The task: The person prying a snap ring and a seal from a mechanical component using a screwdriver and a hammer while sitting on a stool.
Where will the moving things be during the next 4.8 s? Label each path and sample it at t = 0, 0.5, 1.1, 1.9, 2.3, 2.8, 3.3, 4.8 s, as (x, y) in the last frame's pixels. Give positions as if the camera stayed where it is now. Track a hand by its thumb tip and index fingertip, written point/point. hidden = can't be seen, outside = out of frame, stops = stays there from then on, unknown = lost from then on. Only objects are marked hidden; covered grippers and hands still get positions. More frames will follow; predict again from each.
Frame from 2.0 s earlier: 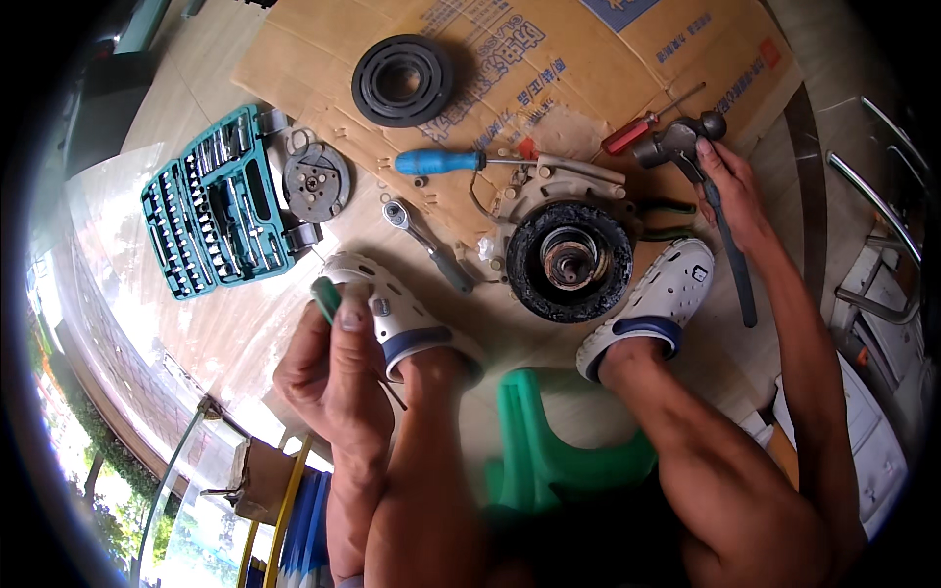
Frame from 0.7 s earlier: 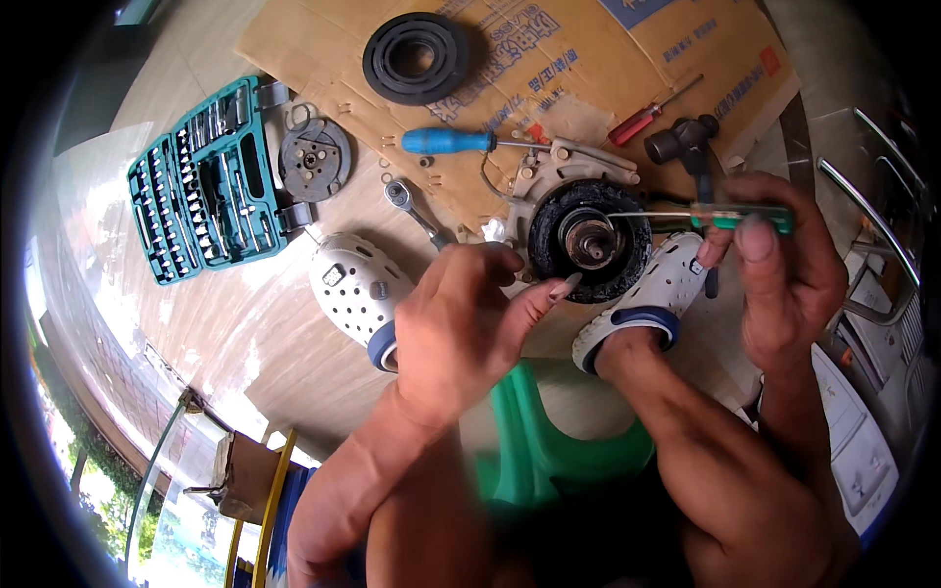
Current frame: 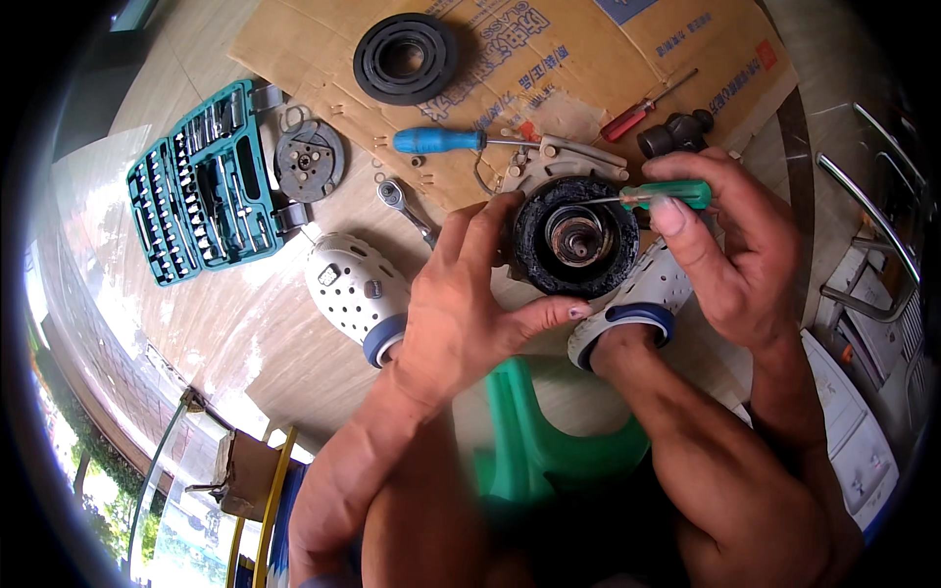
green-handled screwdriver: (648, 196) (639, 209) (631, 205) (647, 210) (643, 217) (639, 225) (638, 230) (641, 223)
ball-peen hammer: (688, 144) (688, 144) (688, 144) (688, 144) (688, 144) (691, 160) (693, 163) (801, 305)
left hand: (580, 318)/(510, 196) (568, 315)/(510, 194) (556, 314)/(507, 194) (537, 283)/(502, 195) (662, 254)/(700, 191) (665, 265)/(701, 210) (657, 261)/(693, 213) (652, 262)/(673, 202)
right hand: (661, 209)/(659, 165) (671, 231)/(663, 185) (647, 227)/(645, 181) (646, 222)/(638, 187) (645, 233)/(649, 192) (702, 201)/(710, 158) (687, 186)/(700, 177) (827, 350)/(815, 275)

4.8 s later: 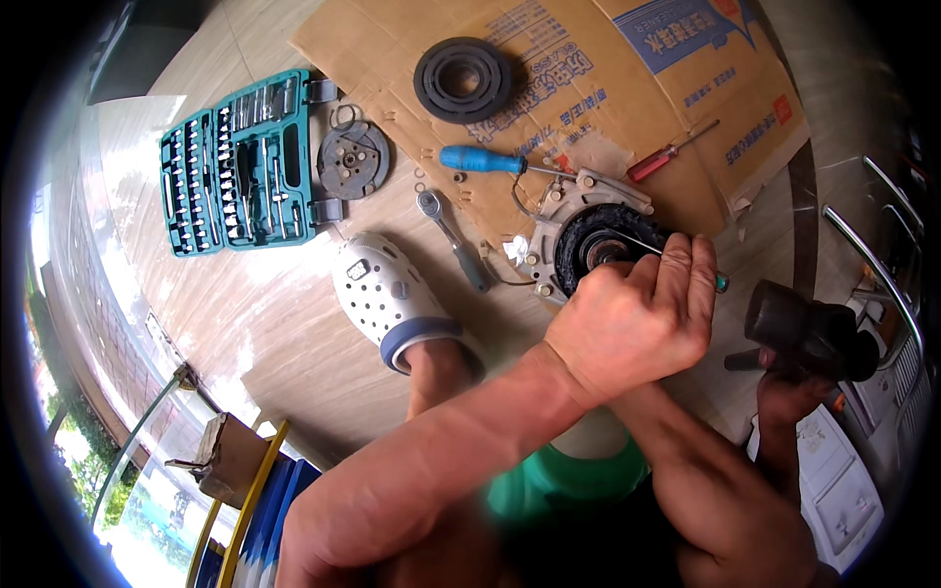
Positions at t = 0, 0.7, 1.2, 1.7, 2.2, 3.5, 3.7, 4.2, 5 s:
ball-peen hammer: (794, 341) (780, 315) (783, 321) (782, 319) (783, 319) (777, 323) (794, 330) (781, 326) (788, 331)
right hand: (816, 380)/(809, 314) (805, 350)/(777, 308) (783, 366)/(768, 318) (801, 362)/(776, 310) (799, 361)/(767, 320) (809, 355)/(764, 323) (823, 367)/(780, 323) (797, 365)/(777, 307) (798, 373)/(773, 318)

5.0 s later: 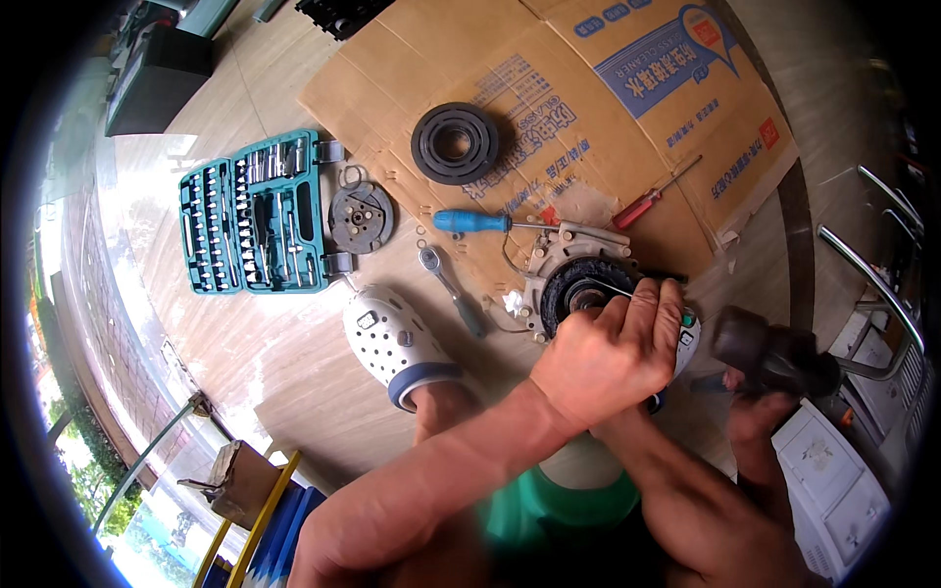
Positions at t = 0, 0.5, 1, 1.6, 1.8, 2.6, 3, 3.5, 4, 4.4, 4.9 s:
green-handled screwdriver: (632, 297) (633, 296) (623, 297) (644, 337) (644, 338) (686, 401) (702, 310) (666, 288) (640, 284) stops
ball-peen hammer: (767, 363) (773, 364) (743, 332) (704, 265) (691, 262) (669, 237) stops
left hand: (637, 327)/(667, 275) (636, 324)/(665, 271) (633, 326)/(662, 271) (637, 376)/(681, 332) (635, 372)/(676, 330) (672, 412)/(700, 370) (565, 342)/(498, 224) (572, 367)/(530, 254) (561, 366)/(532, 268) stops
right hand: (779, 402)/(757, 350) (786, 390)/(755, 341) (767, 339)/(737, 327) (708, 230)/(690, 256) (696, 224)/(682, 250) (654, 400)/(660, 347) (713, 299)/(671, 280) (653, 286)/(646, 262) (621, 295)/(625, 271) (619, 291)/(624, 271) (617, 281)/(624, 274)

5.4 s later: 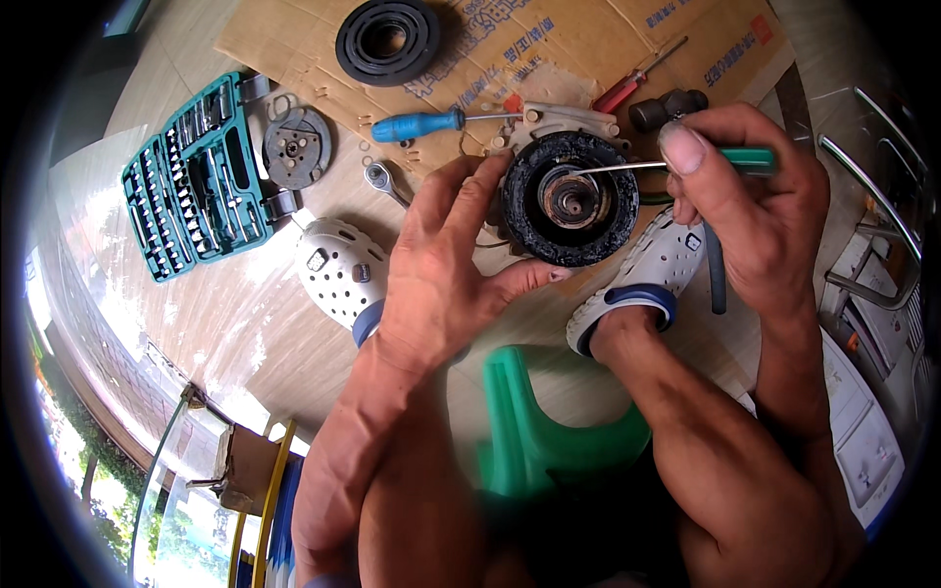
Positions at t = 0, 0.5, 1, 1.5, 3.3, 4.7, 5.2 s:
green-handled screwdriver: (673, 163) (693, 179) (687, 179) (687, 199) (628, 296) (658, 172) (642, 163)
left hand: (553, 278)/(498, 155) (546, 251)/(530, 177) (554, 241)/(548, 175) (553, 247)/(548, 190) (550, 280)/(503, 167) (549, 283)/(500, 161) (549, 285)/(495, 160)
right hand: (675, 140)/(670, 137) (699, 154)/(694, 153) (693, 156)/(692, 156) (687, 188)/(687, 180) (623, 307)/(629, 285) (632, 162)/(646, 146) (606, 157)/(626, 144)

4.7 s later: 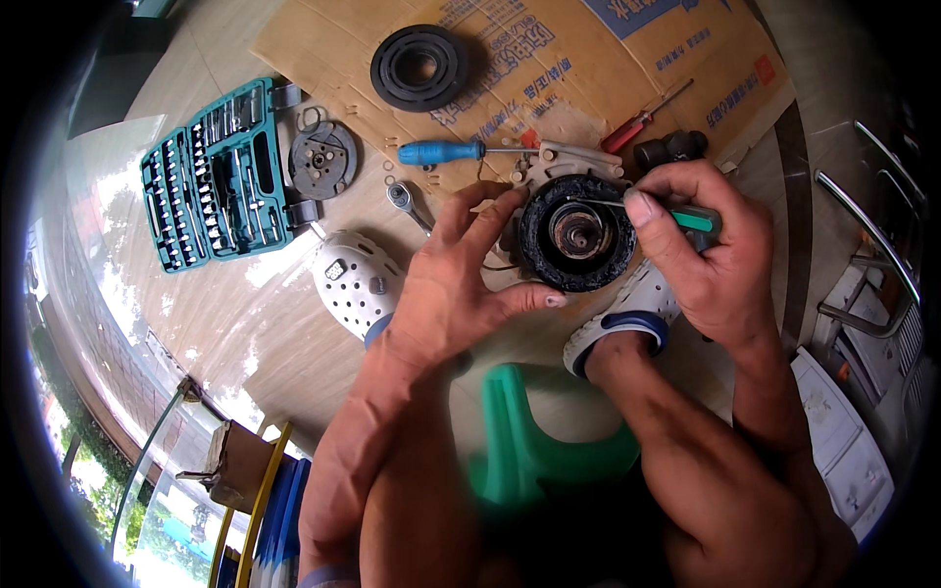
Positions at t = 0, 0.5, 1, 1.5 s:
green-handled screwdriver: (654, 212) (641, 204) (642, 205) (688, 194)
left hand: (553, 305)/(516, 192) (553, 306)/(512, 191) (549, 302)/(509, 189) (532, 291)/(491, 191)
right hand: (633, 203)/(646, 189) (611, 197)/(628, 186) (620, 191)/(626, 193) (686, 160)/(686, 181)

